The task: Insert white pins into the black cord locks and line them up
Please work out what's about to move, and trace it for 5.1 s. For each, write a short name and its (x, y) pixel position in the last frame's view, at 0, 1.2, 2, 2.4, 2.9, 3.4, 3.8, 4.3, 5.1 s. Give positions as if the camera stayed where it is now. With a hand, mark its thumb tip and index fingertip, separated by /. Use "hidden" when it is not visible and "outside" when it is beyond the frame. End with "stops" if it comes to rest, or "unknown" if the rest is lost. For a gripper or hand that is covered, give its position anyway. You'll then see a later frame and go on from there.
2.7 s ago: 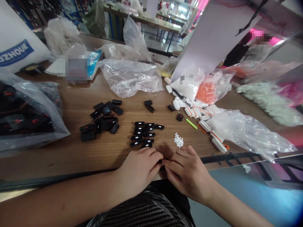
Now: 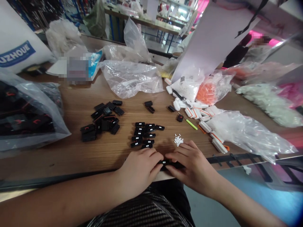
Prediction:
black cord lock: (165, 162) (162, 131) stops
black cord lock: (171, 108) (171, 107) (168, 165) (166, 164) (165, 160) (165, 160) (162, 161) stops
left hand: (161, 164)/(161, 164) (165, 168)/(163, 171) (164, 170)/(168, 166) (160, 166)/(164, 165) (159, 163)/(164, 160) (160, 163)/(162, 162) (160, 164)/(160, 163) (159, 163)/(163, 156) (159, 164)/(163, 157)
right hand: (168, 165)/(165, 162) (171, 109)/(167, 105) (168, 168)/(168, 162) (184, 139)/(183, 142) (189, 137)/(187, 138) (185, 138)/(184, 141) (167, 162)/(165, 164) (167, 161)/(166, 164) (167, 163)/(161, 164)

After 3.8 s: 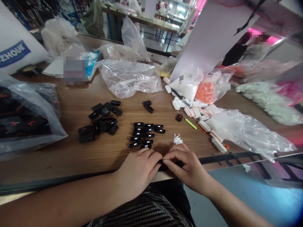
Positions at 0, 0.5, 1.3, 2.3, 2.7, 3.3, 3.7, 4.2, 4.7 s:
left hand: (159, 164)/(159, 164) (158, 164)/(162, 157) (158, 164)/(162, 157) (158, 164)/(161, 159) stops
right hand: (166, 162)/(164, 165) (166, 161)/(165, 165) (166, 164)/(160, 164) (182, 134)/(184, 140) (185, 134)/(184, 138) (184, 133)/(182, 135) (169, 161)/(171, 166) (167, 163)/(164, 168) (168, 169)/(162, 168)

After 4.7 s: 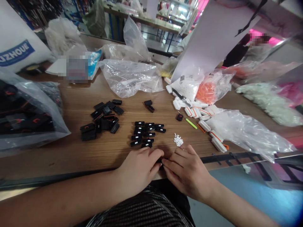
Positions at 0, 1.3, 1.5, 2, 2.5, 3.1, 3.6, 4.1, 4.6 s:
black cord lock: (160, 160) (161, 135) stops
black cord lock: (179, 117) (177, 119) (175, 120) (169, 160) (174, 168) (178, 157) (177, 157) (173, 159) (169, 159)
left hand: (158, 163)/(162, 159) (167, 169)/(166, 168) (166, 168)/(166, 167) (166, 166)/(172, 146) (165, 169)/(170, 163) (170, 161)/(172, 155) (168, 161)/(170, 159) (164, 162)/(168, 159) (163, 163)/(167, 160)
right hand: (168, 167)/(162, 166) (179, 120)/(176, 118) (177, 124)/(173, 116) (178, 165)/(170, 132) (195, 152)/(188, 146) (192, 147)/(188, 150) (192, 147)/(189, 150) (175, 160)/(175, 164) (172, 159)/(172, 163)

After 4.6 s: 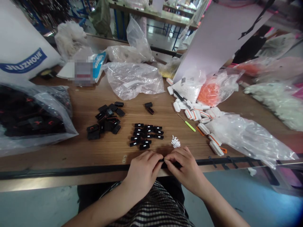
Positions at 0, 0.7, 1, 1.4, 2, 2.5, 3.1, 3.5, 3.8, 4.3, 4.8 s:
black cord lock: (162, 161) (162, 161) (164, 159) (164, 158) (165, 158) (164, 158) (165, 158) (163, 160) (163, 160) (165, 160) (160, 143)
right hand: (167, 160)/(167, 164) (167, 163)/(163, 164) (178, 154)/(174, 153) (180, 147)/(181, 149) (184, 145)/(181, 145) (187, 145)/(187, 150) (182, 150)/(181, 152) (168, 159)/(167, 163) (168, 162)/(164, 161) (168, 162)/(165, 159) (164, 145)/(164, 144)

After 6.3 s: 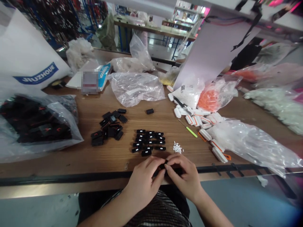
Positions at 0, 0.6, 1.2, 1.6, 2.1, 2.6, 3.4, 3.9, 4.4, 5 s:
left hand: (162, 170)/(166, 164) (162, 170)/(168, 169) (162, 171)/(167, 168) (162, 169)/(167, 168) (163, 169)/(167, 168) (163, 170)/(167, 169) (163, 169)/(164, 168) stops
right hand: (168, 166)/(168, 166) (181, 156)/(183, 152) (183, 155)/(184, 154) (187, 153)/(186, 156) (188, 156)/(186, 158) (191, 158)/(188, 155) (170, 168)/(168, 171) (169, 168)/(164, 171) (169, 171)/(163, 171) (186, 149)/(184, 151)

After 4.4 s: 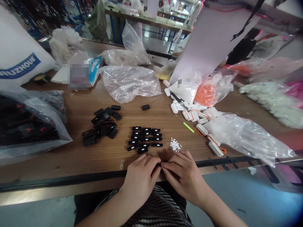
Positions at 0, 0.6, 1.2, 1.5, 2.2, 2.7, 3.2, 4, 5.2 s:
black cord lock: (160, 165) (163, 163) (163, 162) (163, 162) (163, 162) (162, 165) (162, 165) (164, 158) (157, 151)
black cord lock: (145, 107) (145, 107) (145, 107) (145, 107) (145, 107) (145, 107) (145, 107) (145, 107) (151, 113)
right hand: (166, 168)/(160, 168) (183, 145)/(181, 147) (187, 145)/(182, 144) (183, 148)/(181, 149) (182, 148)/(183, 153) (166, 163)/(166, 166) (168, 165)/(164, 167) (168, 158)/(166, 159) (153, 115)/(153, 113)

